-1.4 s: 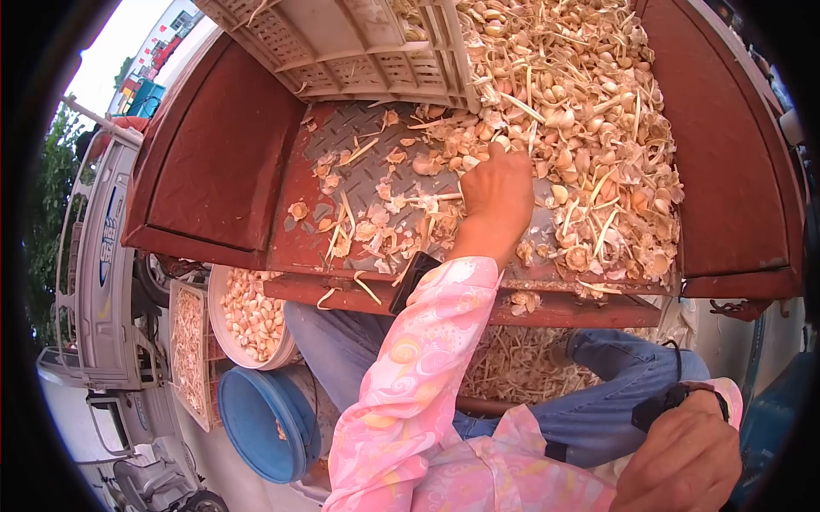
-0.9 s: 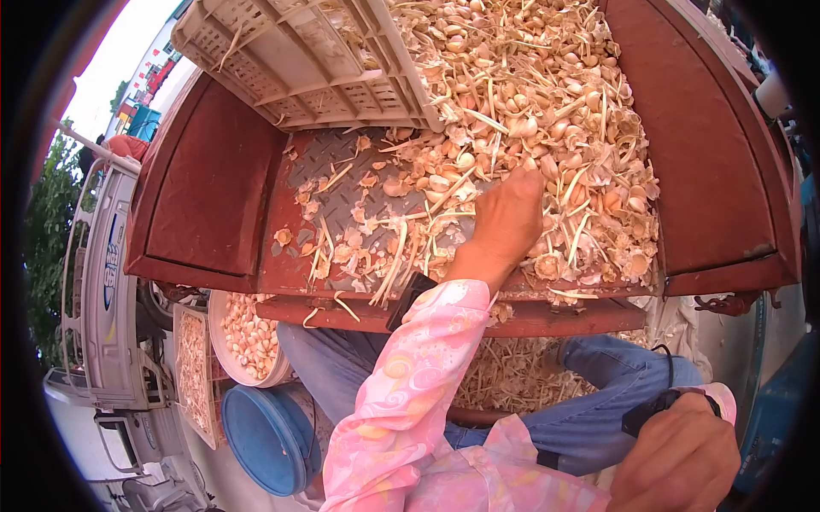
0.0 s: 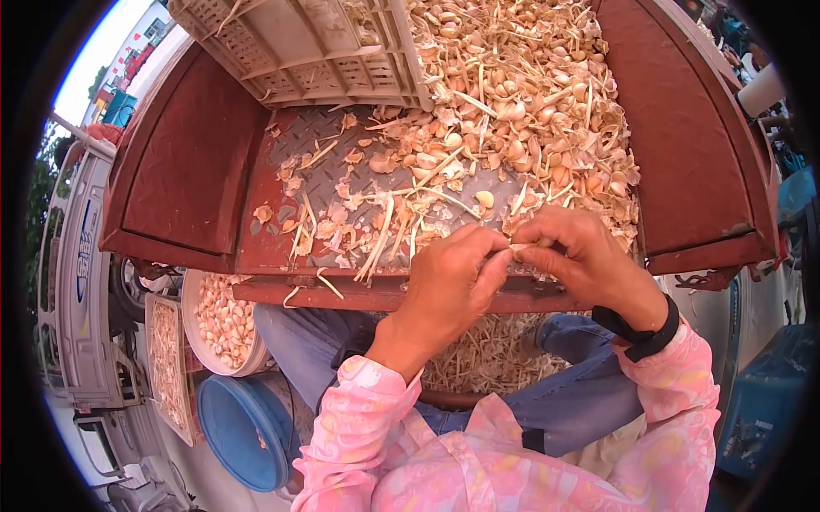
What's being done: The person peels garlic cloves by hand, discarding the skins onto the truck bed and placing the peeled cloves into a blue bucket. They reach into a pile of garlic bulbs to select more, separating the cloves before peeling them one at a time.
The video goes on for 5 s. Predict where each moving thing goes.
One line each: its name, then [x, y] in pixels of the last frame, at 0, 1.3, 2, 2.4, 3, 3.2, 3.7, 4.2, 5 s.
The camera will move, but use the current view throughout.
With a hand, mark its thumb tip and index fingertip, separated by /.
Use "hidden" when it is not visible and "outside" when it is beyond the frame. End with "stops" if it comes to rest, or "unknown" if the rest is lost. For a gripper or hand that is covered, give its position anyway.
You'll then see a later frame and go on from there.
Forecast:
white garlic clove: [515, 250] [410, 370] [399, 359] [398, 367] [406, 343] [410, 333] [421, 301] hidden hidden
small garlic clove: hidden hidden [401, 336] [402, 344] [420, 323] [428, 313] [453, 283] [268, 344] hidden
yellowish garlic clove: [484, 198] [484, 198] [484, 198] [484, 198] [484, 198] [484, 198] [484, 198] [484, 198] [455, 224]
left hand: [504, 256]/[503, 247] [412, 336]/[435, 339] [373, 316]/[420, 320] [369, 322]/[422, 325] [452, 317]/[486, 308] [465, 299]/[480, 289] [454, 291]/[450, 271] [262, 347]/[266, 335] [413, 241]/[431, 217]
right hand: [528, 253]/[525, 242] [495, 367]/[491, 361] [502, 314]/[496, 305] [499, 328]/[493, 321] [487, 326]/[471, 313] [484, 312]/[469, 290] [467, 293]/[480, 280] [515, 173]/[518, 171] [439, 244]/[428, 229]

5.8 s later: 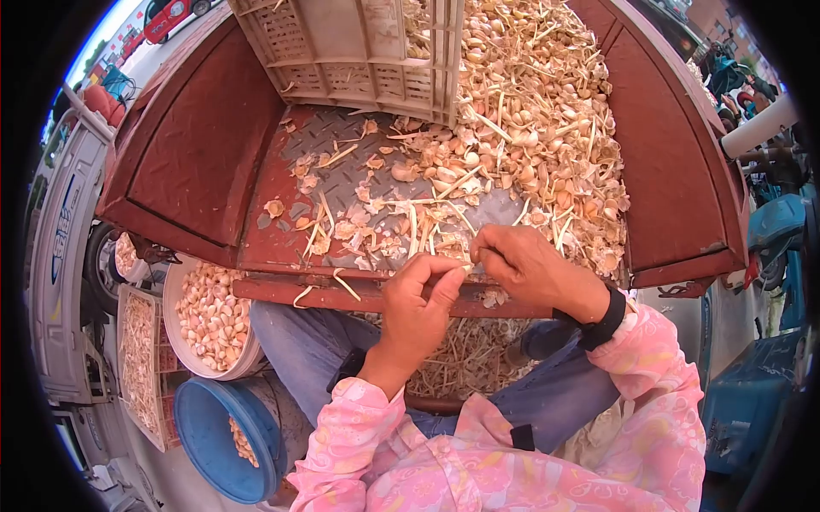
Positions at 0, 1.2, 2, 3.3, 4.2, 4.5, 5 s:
tan garlic clove: hidden [512, 196] [537, 199] [472, 251] hidden hidden hidden
papery garlic clove: hidden hidden hidden hidden [525, 233] [506, 228] [497, 236]
left hand: [456, 273]/[457, 272] [472, 231]/[484, 226] [209, 401]/[204, 393] [451, 243]/[474, 245] [279, 270]/[283, 256] [500, 247]/[495, 230] [502, 234]/[496, 230]
right hand: [484, 253]/[489, 248] [519, 206]/[513, 185] [546, 207]/[546, 196] [484, 262]/[487, 243] [534, 237]/[529, 224] [516, 238]/[515, 221] [512, 239]/[510, 227]

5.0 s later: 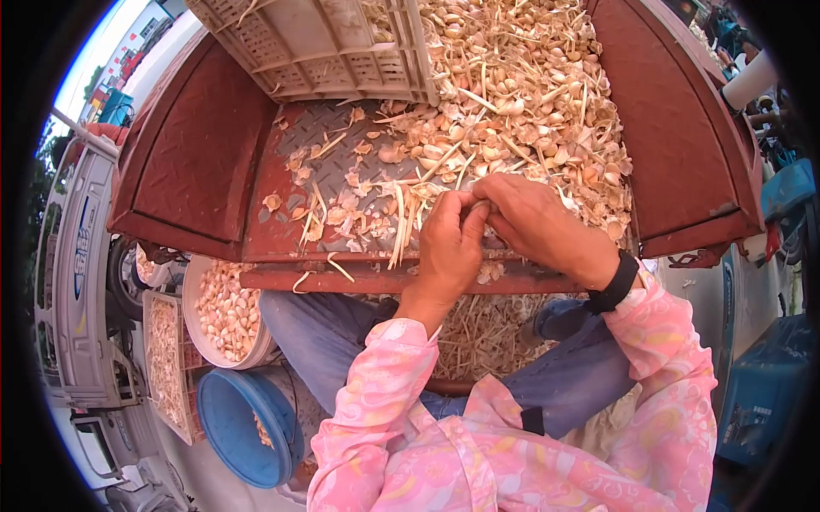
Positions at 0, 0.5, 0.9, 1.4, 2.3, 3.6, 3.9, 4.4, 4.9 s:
papery garlic clove: [479, 207] [458, 224] [447, 240] hidden hidden hidden [450, 268] [445, 248] [440, 231]
left hand: [485, 206]/[479, 202] [442, 207]/[463, 208] [468, 214]/[467, 200] [451, 220]/[454, 212] [334, 260]/[348, 246] [210, 295]/[216, 291] [437, 224]/[463, 225] [422, 201]/[436, 198] [465, 221]/[459, 204]
right hand: [494, 210]/[490, 198] [474, 213]/[468, 204] [468, 203]/[483, 206] [445, 208]/[469, 208] [514, 171]/[507, 147] [514, 185]/[514, 171] [487, 214]/[484, 202] [507, 173]/[503, 162] [471, 215]/[466, 201]

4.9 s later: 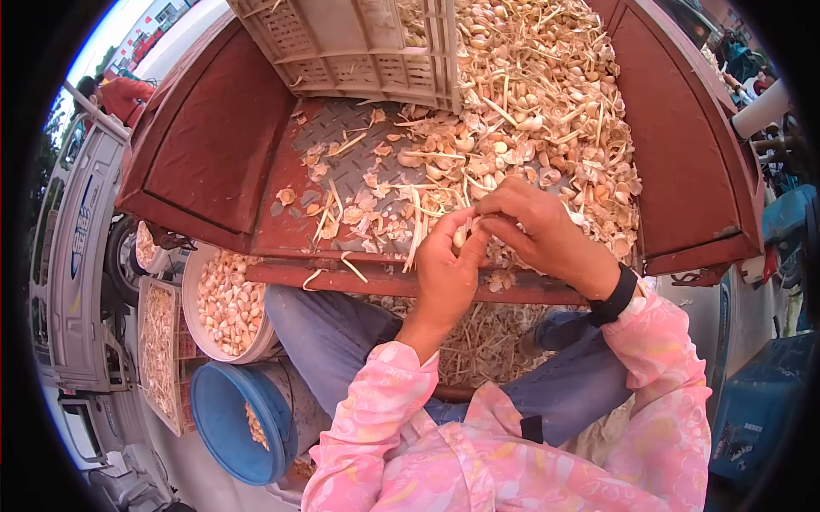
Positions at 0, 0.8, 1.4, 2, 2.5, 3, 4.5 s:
papery garlic clove: [460, 237] [251, 347] hidden hidden hidden hidden hidden
left hand: [487, 229]/[480, 212] [260, 332]/[254, 310] [230, 479]/[230, 480] [210, 345]/[208, 332] [497, 246]/[494, 231] [497, 219]/[496, 211] [235, 246]/[251, 226]
right hand: [494, 224]/[490, 210] [524, 190]/[525, 187] [520, 195]/[515, 184] [525, 213]/[527, 204] [530, 214]/[534, 206] [534, 207]/[535, 201] [522, 175]/[515, 168]

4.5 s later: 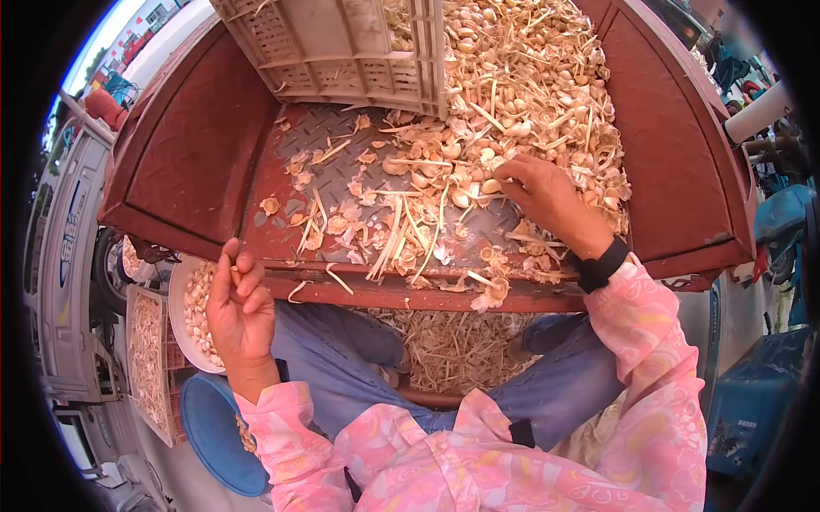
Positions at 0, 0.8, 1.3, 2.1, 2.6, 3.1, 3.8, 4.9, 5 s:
pale garlic clove: hidden hidden hidden [470, 214] [463, 230] [456, 246] [442, 269] [438, 268] [356, 304]
left hand: [218, 260]/[234, 239] [465, 250]/[467, 245] [425, 228]/[440, 219] [470, 223]/[471, 214] [454, 232]/[458, 232] [450, 230]/[464, 237] [428, 255]/[458, 255] [421, 244]/[440, 249] [338, 273]/[357, 282]
right hand: [510, 183]/[503, 175] [469, 261]/[470, 245] [477, 160]/[472, 146] [484, 216]/[475, 206] [469, 248]/[458, 226] [466, 232]/[471, 226] [494, 204]/[499, 198] [472, 215]/[469, 206] [471, 212]/[470, 199]

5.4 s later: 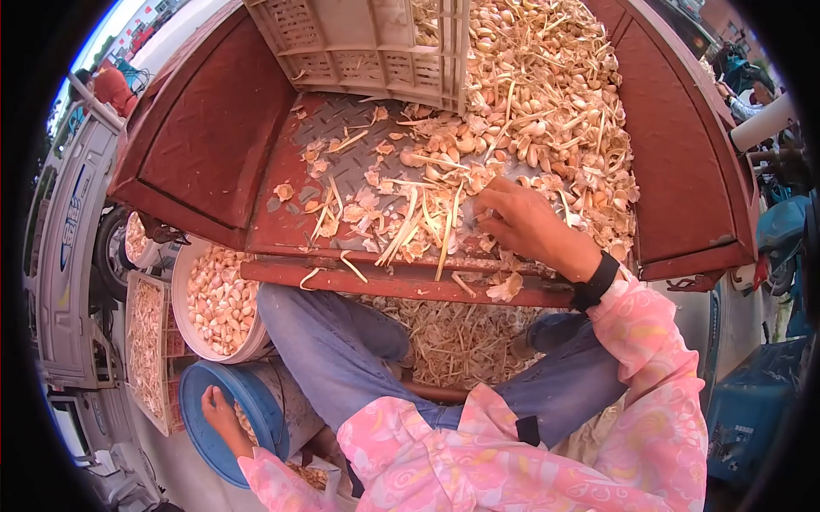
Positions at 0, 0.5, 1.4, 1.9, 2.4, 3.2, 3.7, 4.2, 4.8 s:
pale garlic clove: [410, 274] [445, 257] [436, 223] hidden hidden hidden hidden hidden hidden
pinkish garlic clove: hidden hidden hidden hidden hidden hidden hidden [500, 208] [498, 229]
left hand: [210, 383]/[212, 381] [435, 231]/[456, 234] [419, 218]/[436, 201] [275, 235]/[278, 221] [469, 227]/[473, 224] [497, 209]/[502, 200] [503, 206]/[494, 194] [498, 209]/[502, 208] [487, 216]/[506, 214]
right hand: [490, 220]/[485, 211] [481, 192]/[480, 174] [482, 206]/[486, 211] [480, 174]/[481, 169] [475, 204]/[475, 205] [530, 171]/[525, 169] [547, 166]/[540, 170] [519, 215]/[523, 206] [535, 179]/[542, 179]

